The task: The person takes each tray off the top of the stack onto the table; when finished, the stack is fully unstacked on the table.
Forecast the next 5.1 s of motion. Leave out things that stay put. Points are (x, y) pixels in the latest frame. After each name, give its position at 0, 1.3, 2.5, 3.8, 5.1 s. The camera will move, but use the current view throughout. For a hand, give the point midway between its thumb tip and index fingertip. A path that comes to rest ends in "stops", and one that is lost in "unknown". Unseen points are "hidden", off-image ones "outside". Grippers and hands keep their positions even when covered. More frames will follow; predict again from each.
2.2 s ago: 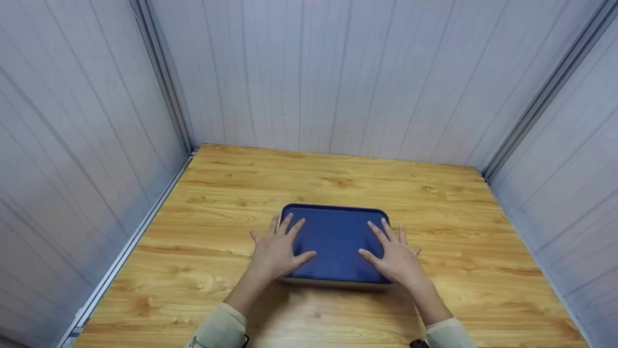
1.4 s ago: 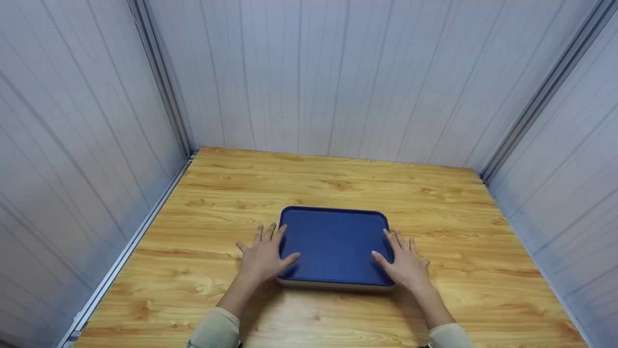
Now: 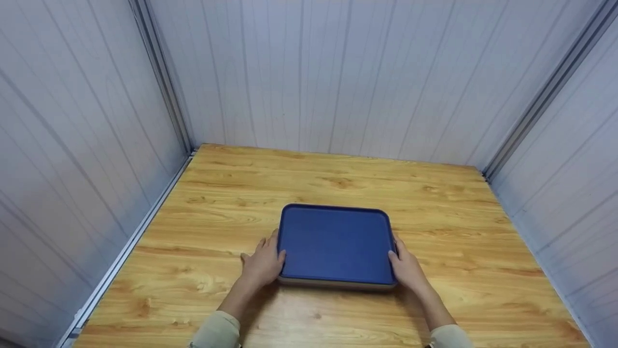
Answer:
dark blue tray: (336, 243) (337, 242) (318, 240) (308, 239) (293, 238)
left hand: (279, 238) (274, 242) (256, 239) (244, 243) (225, 245)

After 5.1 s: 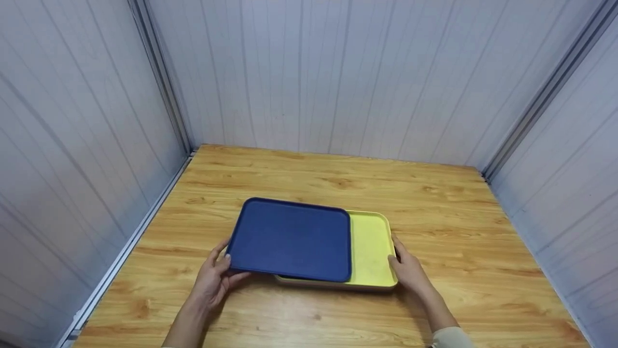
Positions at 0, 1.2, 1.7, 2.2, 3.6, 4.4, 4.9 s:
dark blue tray: (293, 239) (274, 236) (259, 231) (241, 228) (220, 228) stops
left hand: (225, 246) (210, 248) (193, 247) (173, 246) (151, 246) (156, 242) (154, 240)

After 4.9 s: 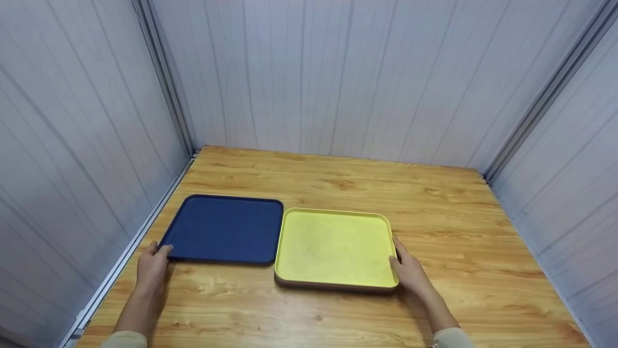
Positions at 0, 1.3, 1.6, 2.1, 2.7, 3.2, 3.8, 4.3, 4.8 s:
left hand: (157, 240) (223, 232) (248, 234) (270, 238) (280, 242) (278, 244) (274, 241) (271, 239) (272, 246)

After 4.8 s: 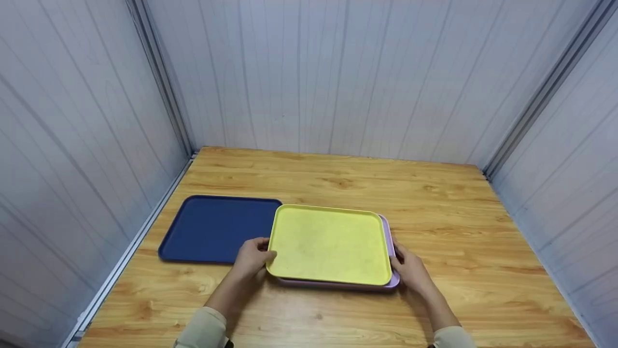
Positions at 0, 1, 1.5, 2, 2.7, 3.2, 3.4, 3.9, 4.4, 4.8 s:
yellow tray: (328, 244) (313, 241) (313, 242) (313, 242) (314, 231) (315, 223) (316, 220) (317, 216) (317, 211) (318, 208)
left hand: (272, 246) (255, 238) (254, 243) (251, 248) (253, 242) (257, 237) (259, 235) (261, 230) (261, 226) (263, 223)

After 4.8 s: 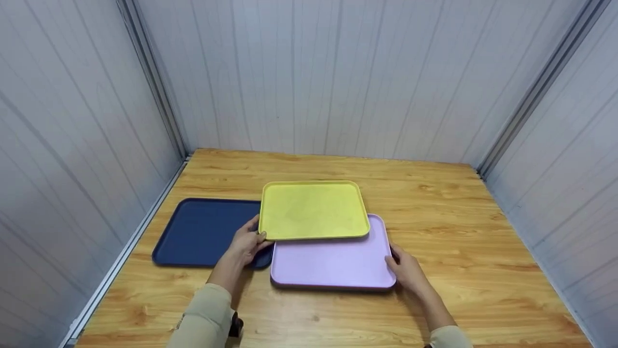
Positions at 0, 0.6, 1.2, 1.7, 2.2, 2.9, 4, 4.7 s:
yellow tray: (314, 209) (315, 205) (317, 202) (318, 200) (319, 198) (321, 197) (324, 193) (326, 191)
left hand: (259, 225) (262, 219) (264, 213) (265, 211) (267, 207) (269, 205) (274, 204) (279, 202)

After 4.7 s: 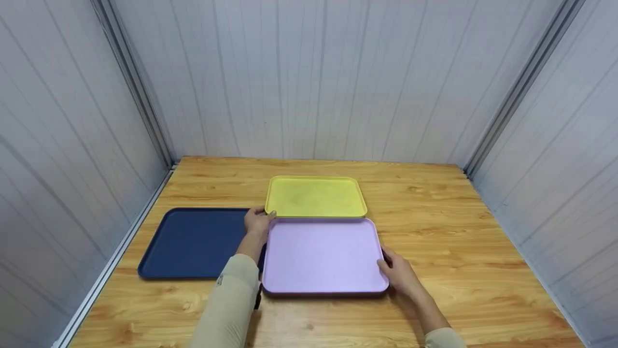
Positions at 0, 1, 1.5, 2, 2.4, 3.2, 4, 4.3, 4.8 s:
lavender tray: (324, 255) (324, 255) (324, 255) (324, 255) (324, 255) (327, 254) (336, 253) stops
left hand: (268, 209) (272, 210) (264, 209) (263, 226) (262, 243) (265, 248) stops
right hand: (376, 250) (376, 251) (376, 251) (376, 251) (377, 252) (381, 256) (387, 254) stops

